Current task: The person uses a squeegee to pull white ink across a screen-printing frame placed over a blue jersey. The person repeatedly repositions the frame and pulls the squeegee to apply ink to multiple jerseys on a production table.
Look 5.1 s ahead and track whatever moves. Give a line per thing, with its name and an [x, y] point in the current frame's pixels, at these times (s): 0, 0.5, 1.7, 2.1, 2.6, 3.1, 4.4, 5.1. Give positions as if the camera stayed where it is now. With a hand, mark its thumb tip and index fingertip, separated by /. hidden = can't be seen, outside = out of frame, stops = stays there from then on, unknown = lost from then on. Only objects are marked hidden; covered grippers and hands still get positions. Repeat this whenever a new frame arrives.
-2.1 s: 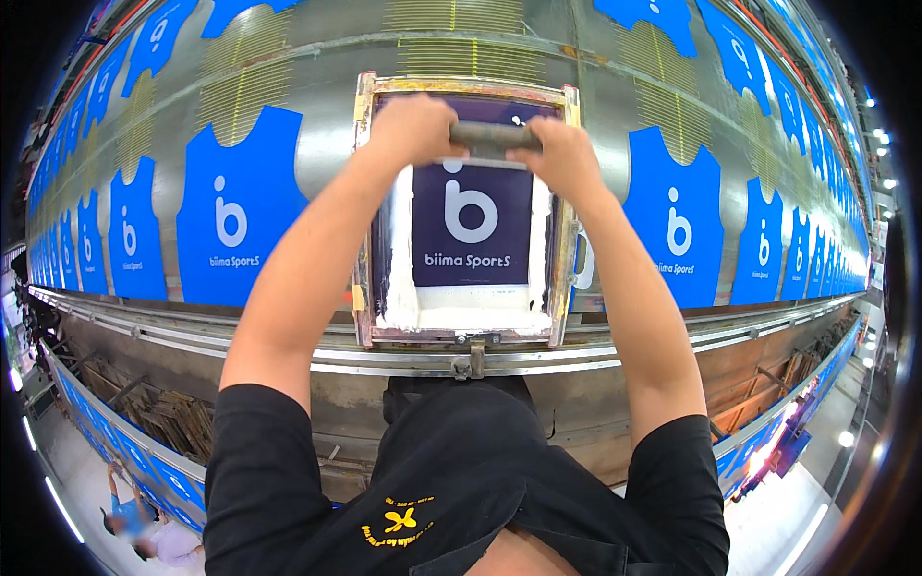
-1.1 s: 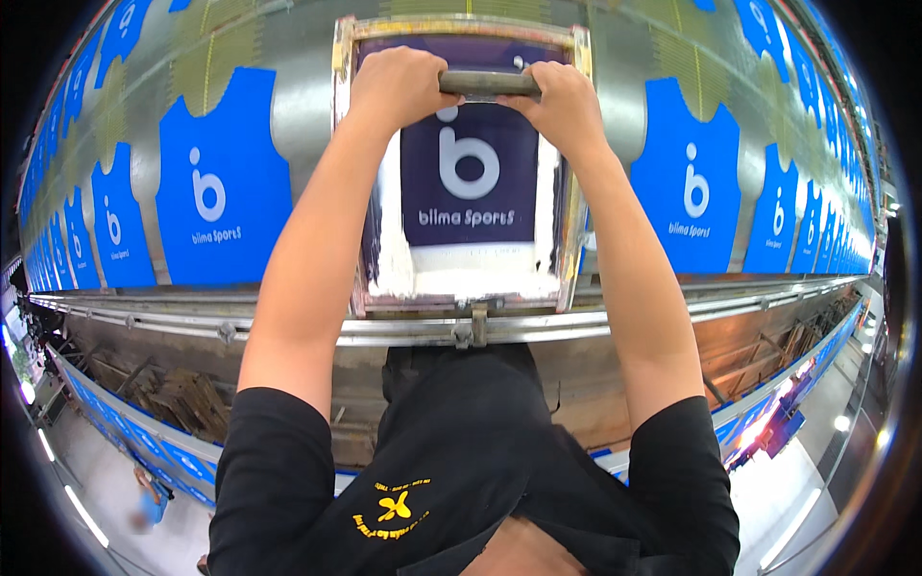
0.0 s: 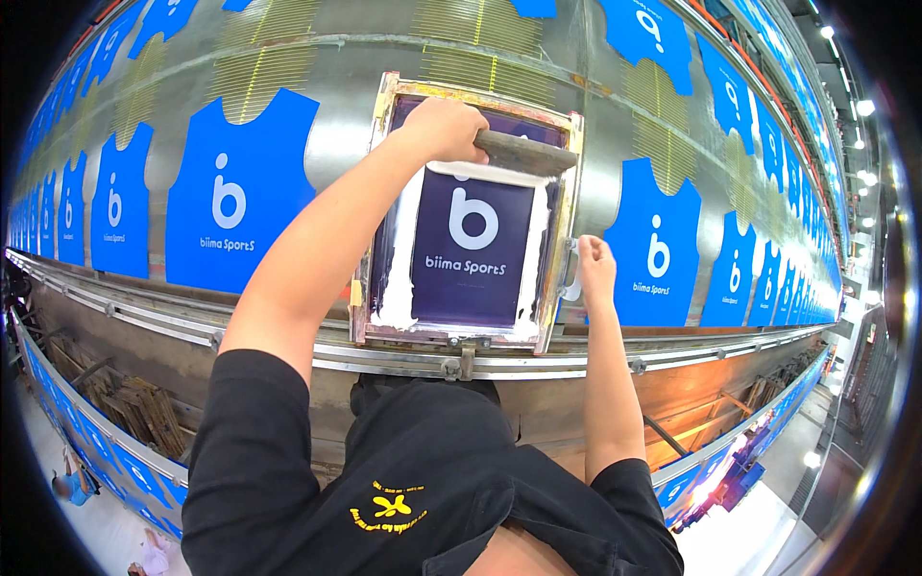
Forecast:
ink-stained squeegee: [501, 148] [474, 283] [224, 226] [256, 128] [240, 191] [234, 326] [251, 114] [238, 270]
wooden screen-printing frame: [470, 216] [469, 215] [252, 207] stops
left hand: [480, 166]/[472, 142] [448, 300]/[457, 272] [202, 238]/[210, 221] [231, 142]/[235, 130] [222, 199]/[218, 193] [212, 336]/[216, 311] [234, 135]/[226, 122] [220, 287]/[215, 265]
right hand: [582, 237]/[584, 240] [588, 225]/[585, 224] [334, 209]/[348, 206] [314, 171]/[337, 160] [251, 202]/[261, 187] [260, 350]/[248, 327] [258, 131]/[283, 116] [249, 285]/[277, 272]

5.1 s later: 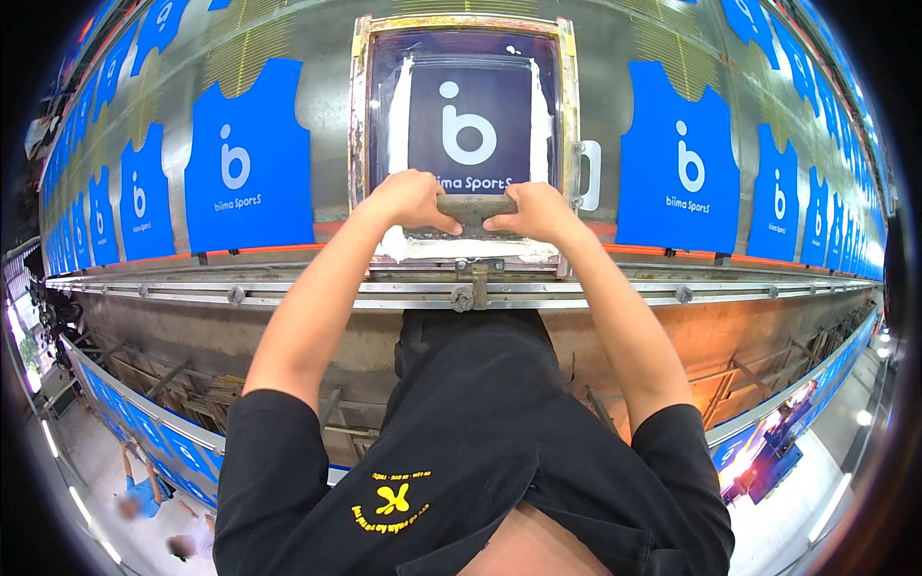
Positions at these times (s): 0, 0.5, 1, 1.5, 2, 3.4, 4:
ink-stained squeegee: [470, 212] [489, 59] [472, 221] [337, 240] [256, 239] [260, 256] [253, 84]
wooden screen-printing frame: [464, 145] [476, 144] [477, 139] [348, 137] [276, 159] [280, 167] [280, 167]
left hand: [453, 232]/[429, 211] [463, 75]/[452, 59] [439, 239]/[446, 209] [305, 255]/[314, 224] [233, 256]/[240, 234] [241, 273]/[237, 253] [239, 109]/[232, 98]
right hand: [488, 227]/[516, 212] [604, 143]/[609, 147] [598, 126]/[597, 128] [460, 115]/[467, 118] [347, 144]/[361, 142] [286, 275]/[275, 256] [265, 95]/[284, 80]

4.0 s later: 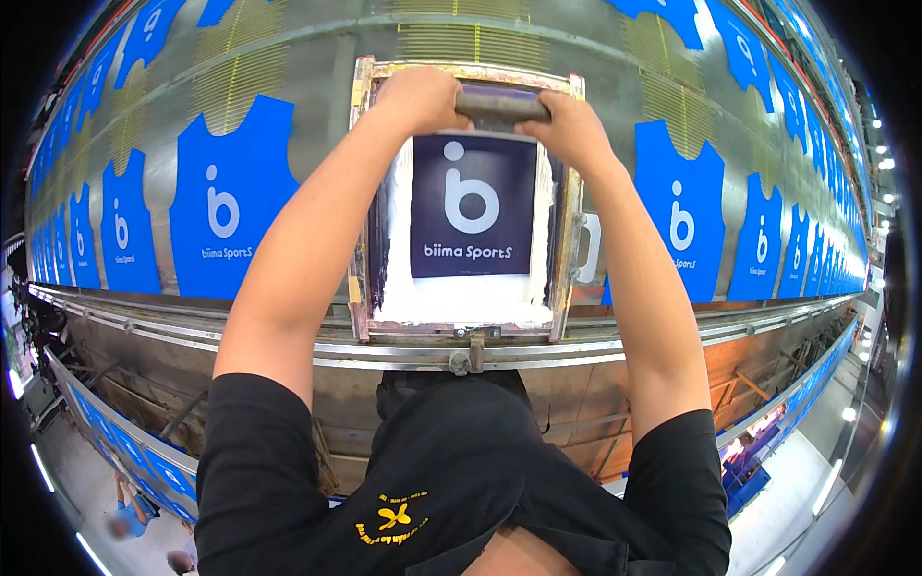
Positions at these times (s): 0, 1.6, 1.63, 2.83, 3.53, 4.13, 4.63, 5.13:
ink-stained squeegee: [493, 105] [490, 286] [489, 286] [468, 316] [239, 299] [229, 137] [230, 140] [240, 304]
wooden screen-printing frame: [467, 202] [467, 202] [467, 202] [470, 199] [254, 201] [267, 205] [238, 211] [238, 211]
left hand: [465, 128]/[441, 107] [482, 303]/[457, 278] [481, 306]/[455, 279] [439, 339]/[453, 311] [221, 320]/[226, 293] [212, 154]/[216, 141] [217, 160]/[210, 152] [227, 320]/[221, 298]
right hand: [516, 129]/[539, 119] [511, 296]/[542, 284] [511, 295]/[540, 283] [613, 191]/[613, 188] [331, 200]/[342, 196] [322, 208]/[340, 205] [239, 150]/[256, 135] [267, 325]/[254, 309]

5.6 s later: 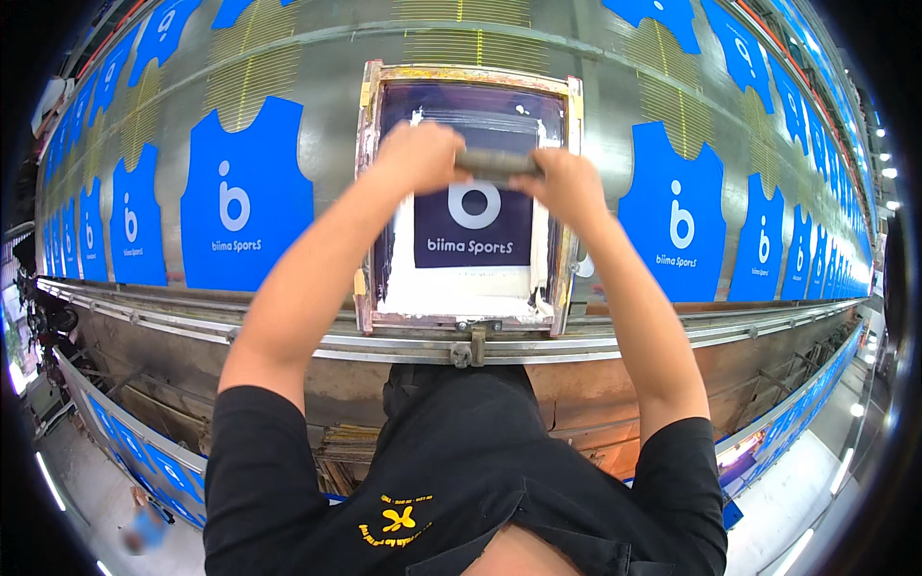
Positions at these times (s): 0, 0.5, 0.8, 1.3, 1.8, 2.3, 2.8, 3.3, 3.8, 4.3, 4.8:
ink-stained squeegee: [490, 163] [478, 255] [488, 170] [479, 254] [477, 272] [492, 121] [475, 291] [333, 293] [236, 268] [249, 130] [243, 190]
wooden screen-printing frame: [470, 199] [470, 199] [470, 199] [470, 199] [470, 199] [475, 195] [470, 198] [324, 194] [259, 203] stops
left hand: [468, 186]/[447, 165] [449, 261]/[440, 244] [463, 192]/[441, 172] [455, 260]/[440, 244] [457, 291]/[443, 268] [464, 135]/[465, 116] [439, 305]/[453, 277] [301, 313]/[311, 282] [217, 277]/[223, 257] [228, 146]/[229, 136] [229, 204]/[225, 196]
right hand: [513, 185]/[537, 175] [504, 259]/[516, 243] [506, 191]/[533, 177] [503, 258]/[518, 243] [501, 274]/[521, 260] [589, 207]/[591, 212] [597, 192]/[596, 190] [450, 182]/[454, 181] [334, 193]/[346, 192] [306, 169]/[332, 155] [256, 199]/[262, 185]

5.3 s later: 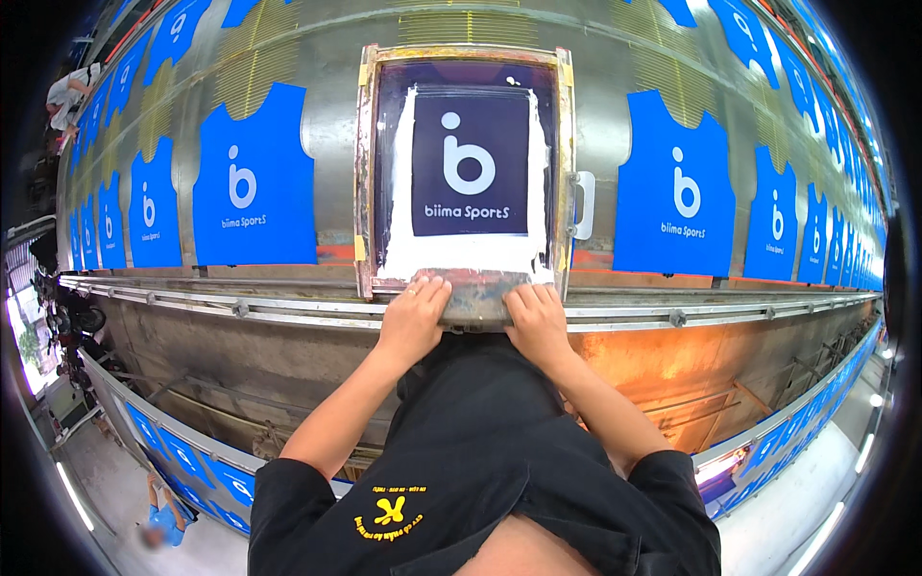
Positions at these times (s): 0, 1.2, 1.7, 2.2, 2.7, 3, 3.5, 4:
ink-stained squeegee: [477, 300] [480, 146] [473, 198] [436, 237] [483, 132] [478, 89] [466, 272] [287, 269]
wooden screen-printing frame: [465, 173] [465, 173] [465, 173] [465, 173] [465, 173] [469, 168] [463, 175] [291, 179]
left hand: [433, 313]/[446, 283] [459, 168]/[438, 149] [454, 213]/[435, 197] [429, 261]/[398, 243] [466, 150]/[443, 129] [456, 105]/[452, 90] [429, 290]/[443, 266] [269, 289]/[273, 261]
right hand: [510, 318]/[508, 296] [500, 165]/[523, 150] [496, 210]/[512, 193] [452, 250]/[477, 233] [604, 164]/[611, 168] [585, 174]/[587, 176] [594, 154]/[601, 148] [384, 168]/[396, 166]

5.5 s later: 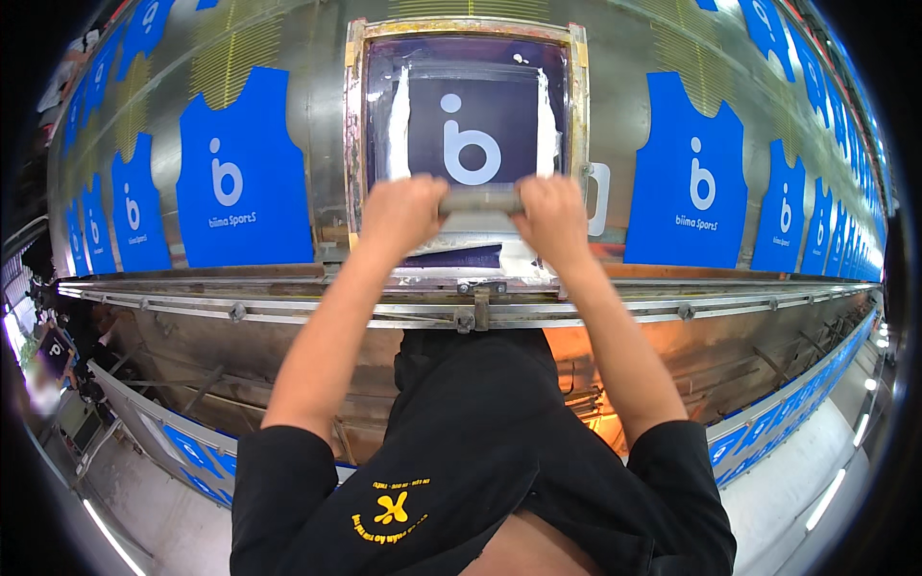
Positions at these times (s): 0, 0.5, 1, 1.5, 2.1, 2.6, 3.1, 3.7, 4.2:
ink-stained squeegee: [477, 203] [477, 301] [484, 64] [482, 176] [478, 237] [485, 236] [490, 71] [476, 271] [290, 263]
wooden screen-printing frame: [467, 158] [467, 158] [467, 158] [467, 158] [467, 158] [467, 158] [481, 152] [469, 153] [295, 162]
left hand: [442, 211]/[440, 196] [437, 309]/[444, 282] [454, 84]/[439, 69] [453, 195]/[437, 178] [454, 241]/[440, 228] [474, 260]/[453, 234] [460, 93]/[453, 75] [443, 294]/[449, 260] [268, 279]/[276, 253]
right hand: [513, 211]/[522, 198] [519, 309]/[522, 288] [509, 83]/[531, 72] [508, 192]/[530, 174] [512, 243]/[521, 225] [507, 244]/[538, 232] [606, 163]/[607, 166] [618, 141]/[622, 134] [401, 144]/[412, 142]

